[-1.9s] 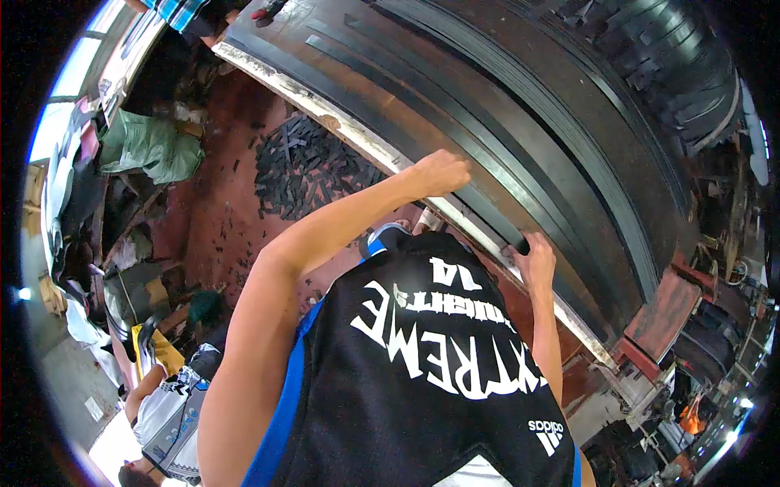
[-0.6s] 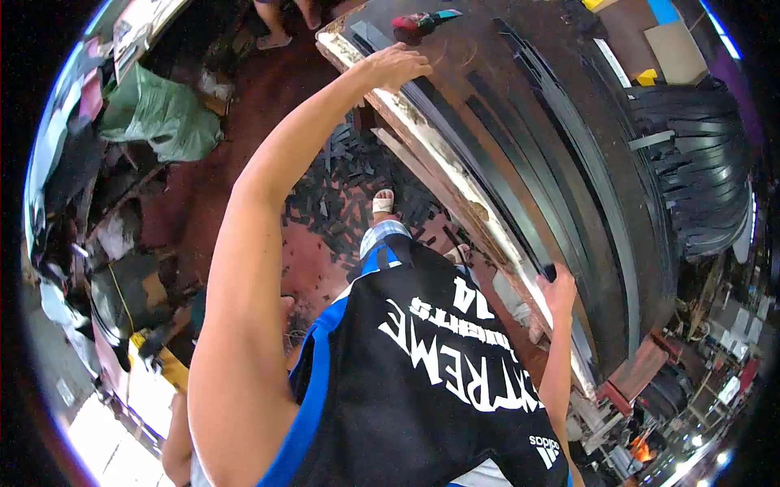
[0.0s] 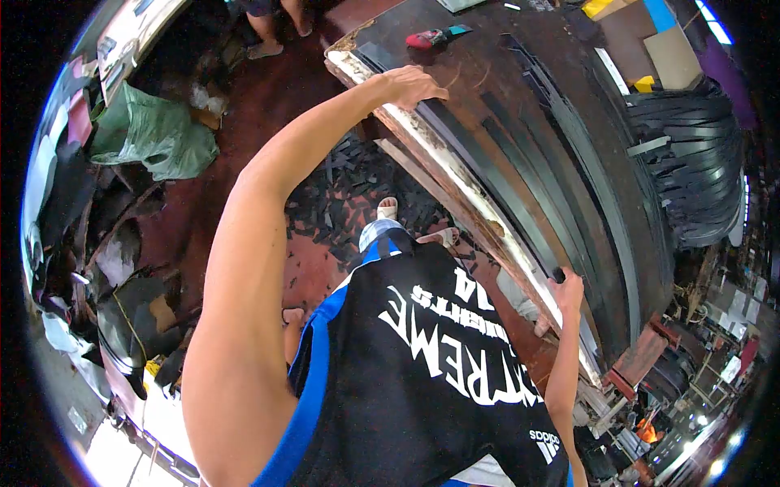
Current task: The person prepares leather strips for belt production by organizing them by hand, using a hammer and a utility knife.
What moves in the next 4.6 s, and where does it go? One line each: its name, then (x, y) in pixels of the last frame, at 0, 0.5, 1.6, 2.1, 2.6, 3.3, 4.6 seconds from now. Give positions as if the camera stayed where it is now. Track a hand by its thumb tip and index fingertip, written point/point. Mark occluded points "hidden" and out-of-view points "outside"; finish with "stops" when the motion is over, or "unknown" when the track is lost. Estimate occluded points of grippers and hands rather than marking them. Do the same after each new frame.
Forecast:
long black leather strip: (507, 195) (500, 188) (473, 180) (500, 253) stops
long black leather strip: (573, 189) (573, 189) (573, 189) (573, 189) (573, 189) (589, 235) (616, 268)
left hand: (410, 102)/(441, 95) (408, 97)/(444, 85) (392, 79)/(411, 72) (511, 145)/(521, 134) (540, 205)/(552, 199) (560, 189)/(569, 183) (578, 171)/(582, 169)
right hand: (550, 282)/(560, 272) (551, 280)/(561, 270) (539, 264)/(549, 254) (590, 300)/(592, 297) (590, 306)/(597, 301) (607, 293)/(611, 287) (620, 316)/(619, 327)

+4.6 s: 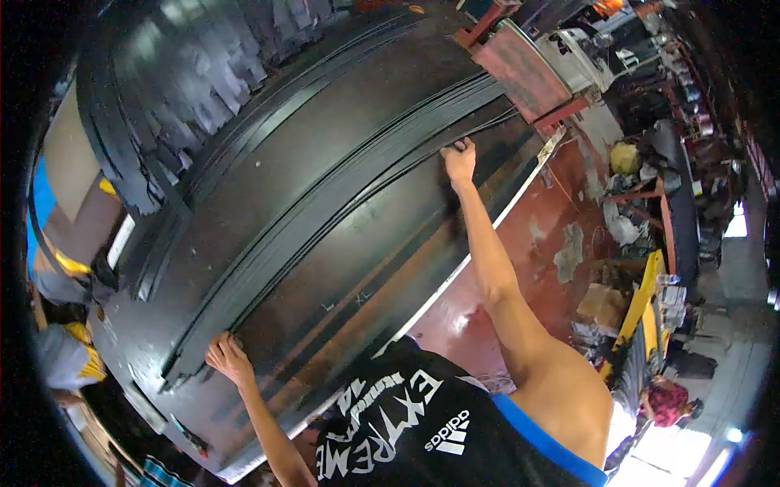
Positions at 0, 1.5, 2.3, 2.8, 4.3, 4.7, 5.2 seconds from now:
black strip marked XL: (384, 275) (384, 275) (345, 307) (377, 329) (381, 321) stops
long black leather strip: (347, 209) (282, 277) hidden hidden hidden hidden hidden
left hand: (230, 337)/(225, 334) (258, 339)/(243, 330) (251, 423)/(246, 419) (263, 458)/(258, 455) (276, 452)/(271, 449) stops
right hand: (442, 147)/(463, 138) (393, 268)/(384, 257) (474, 218)/(469, 200) (496, 215)/(500, 208) (512, 202)/(501, 188) stops

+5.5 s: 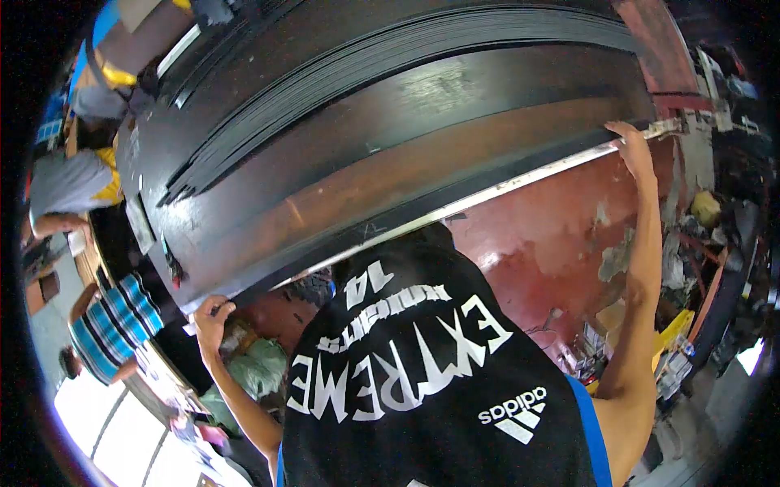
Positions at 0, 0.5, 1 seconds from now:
black strip marked XL: (402, 215) (384, 219) (377, 221)
left hand: (230, 307)/(226, 305) (239, 291)/(231, 287) (248, 291)/(239, 268)

